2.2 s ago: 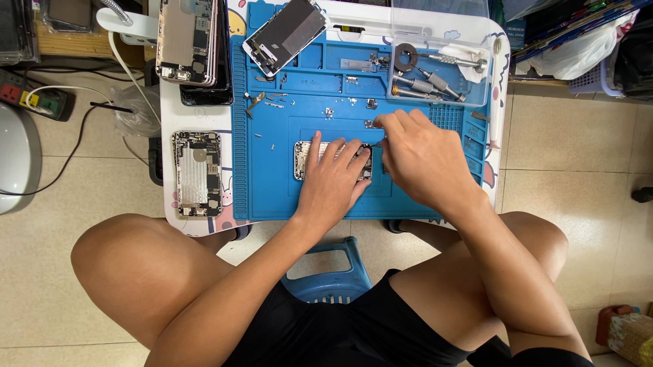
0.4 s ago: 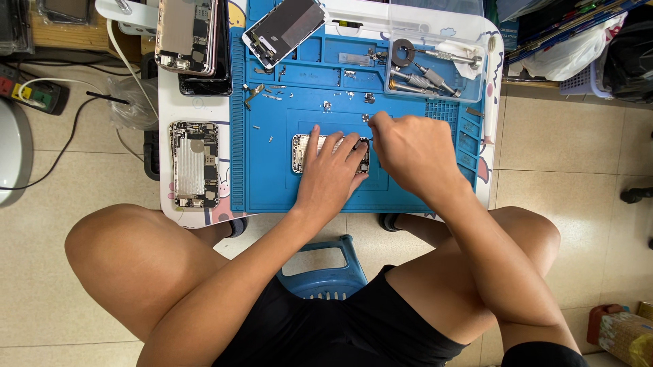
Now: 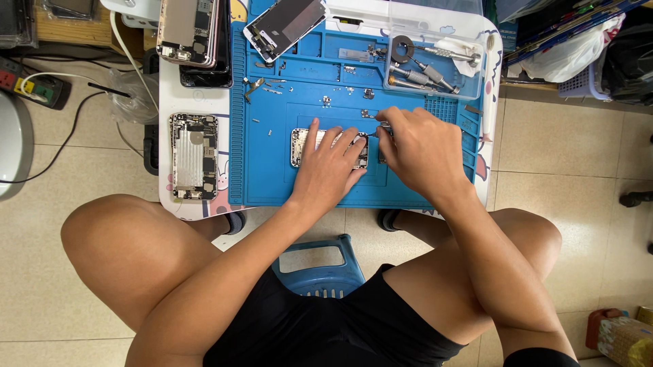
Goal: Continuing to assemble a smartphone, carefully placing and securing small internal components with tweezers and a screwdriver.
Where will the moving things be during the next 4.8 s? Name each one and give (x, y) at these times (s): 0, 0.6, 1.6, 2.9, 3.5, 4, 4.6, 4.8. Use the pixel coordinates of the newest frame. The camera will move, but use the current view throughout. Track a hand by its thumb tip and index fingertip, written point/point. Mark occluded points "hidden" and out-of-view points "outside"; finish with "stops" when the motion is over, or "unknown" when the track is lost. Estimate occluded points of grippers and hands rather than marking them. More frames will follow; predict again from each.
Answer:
blue precision screwdriver: (380, 131) (448, 125) (463, 107) (456, 112) (443, 121) stops
left hand: (363, 171)/(362, 142) (365, 169)/(366, 137) (362, 169)/(362, 142) (292, 151)/(291, 151) (296, 163)/(300, 172) (300, 164)/(304, 172) (307, 164)/(306, 169) (315, 167)/(313, 170)
right hand: (383, 126)/(384, 120) (449, 117)/(446, 107) (463, 105)/(465, 88) (443, 118)/(458, 100) (429, 111)/(442, 104) (418, 114)/(428, 107) (385, 127)/(391, 129) (355, 161)/(351, 161)

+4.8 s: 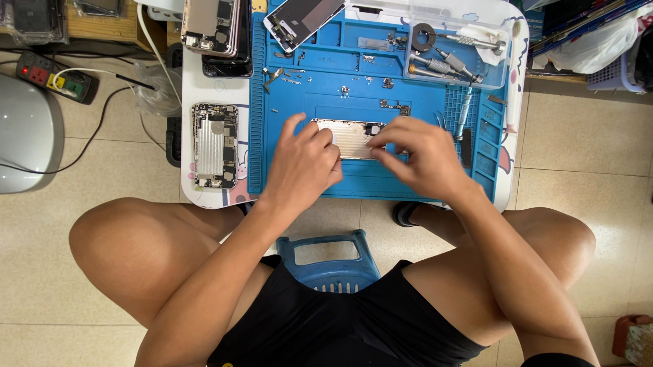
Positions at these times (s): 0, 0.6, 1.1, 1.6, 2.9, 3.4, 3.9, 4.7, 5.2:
small black phone component: hidden (372, 142) (377, 144) (375, 144) (368, 125) (373, 121) (371, 126) (376, 148) (372, 147)
left hand: (334, 155)/(331, 158) (374, 145)/(366, 149) (362, 152)/(364, 154) (359, 156)/(359, 157) (368, 139)/(368, 134) (360, 146)/(363, 145) (308, 163)/(301, 166) (355, 174)/(356, 160) (358, 174)/(361, 157)
right hand: (374, 148)/(370, 148) (381, 142)/(377, 143) (387, 140)/(388, 148) (382, 140)/(383, 148) (379, 117)/(373, 118) (385, 111)/(378, 114) (381, 117)/(376, 121) (384, 142)/(384, 147) (382, 142)/(382, 144)

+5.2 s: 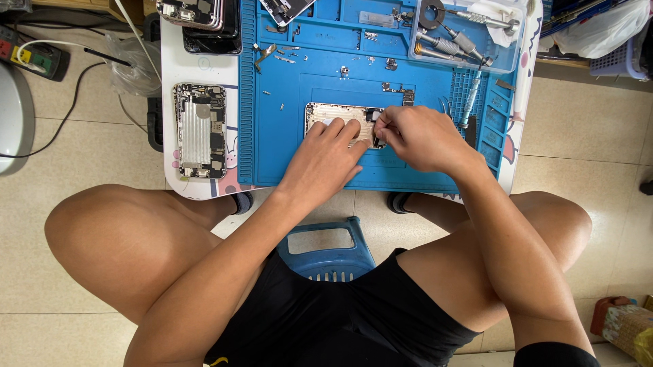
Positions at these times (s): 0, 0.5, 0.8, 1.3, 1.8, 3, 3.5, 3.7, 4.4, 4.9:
right hand: (385, 131)/(385, 134) (386, 131)/(384, 130) (384, 127)/(382, 126) (395, 118)/(396, 107) (377, 128)/(382, 108) (383, 128)/(385, 113) (412, 96)/(410, 92) (387, 119)/(391, 107) (382, 128)/(386, 115) (454, 93)/(478, 80)

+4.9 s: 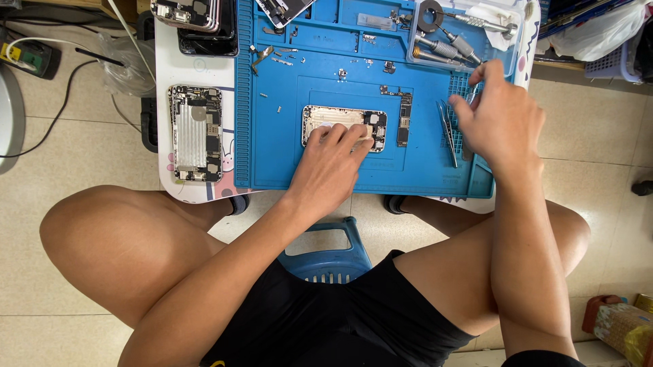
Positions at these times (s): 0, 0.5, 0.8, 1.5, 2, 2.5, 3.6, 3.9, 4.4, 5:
blue precision screwdriver: (473, 95) (477, 95) (485, 112) (513, 142) (473, 142) (464, 145) (445, 161) (441, 162) (444, 160) (421, 130)
left hand: (351, 166)/(368, 141) (355, 163)/(370, 138) (362, 170)/(370, 139) (304, 143)/(299, 152) (322, 155)/(318, 159) (319, 153)/(320, 167) (372, 150)/(380, 150) (373, 152)/(380, 152) (367, 148)/(379, 145) (380, 175)/(369, 144)
right hand: (453, 98)/(476, 86) (471, 96)/(470, 91) (498, 87)/(479, 74) (498, 121)/(498, 98) (455, 133)/(435, 126) (444, 135)/(425, 130) (407, 156)/(414, 150) (404, 157)/(409, 150) (409, 154)/(414, 149) (398, 126)/(400, 128)

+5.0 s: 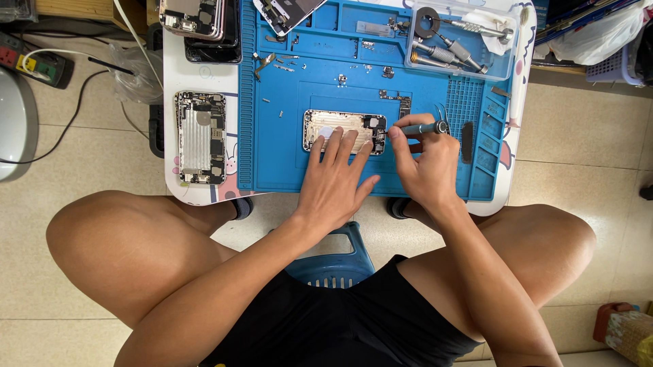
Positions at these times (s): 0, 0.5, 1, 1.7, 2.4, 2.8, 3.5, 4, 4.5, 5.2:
blue precision screwdriver: (416, 129) (404, 129) (400, 129) (397, 128) (396, 128) (393, 126) (400, 125) (396, 123) (399, 124) (381, 124)
right hand: (395, 127)/(397, 129) (385, 128)/(388, 127) (383, 130)/(387, 128) (381, 131)/(384, 129) (380, 130)/(382, 128) (378, 131)/(397, 101) (389, 121)/(394, 121) (391, 119)/(391, 116) (394, 120)/(396, 115) (389, 117)/(387, 112)

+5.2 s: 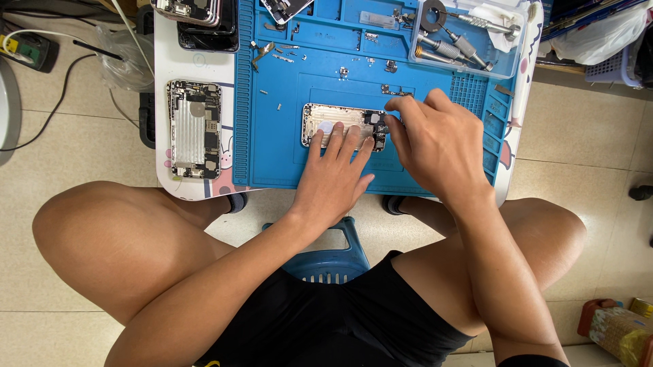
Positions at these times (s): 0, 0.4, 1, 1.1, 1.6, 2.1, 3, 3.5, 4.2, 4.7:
right hand: (394, 114)/(392, 109) (392, 115)/(390, 108) (391, 120)/(384, 118) (391, 118)/(387, 116) (391, 120)/(392, 118) (392, 116)/(393, 117) (386, 119)/(390, 123) (385, 117)/(387, 118) (394, 120)/(390, 106) (379, 118)/(388, 118)

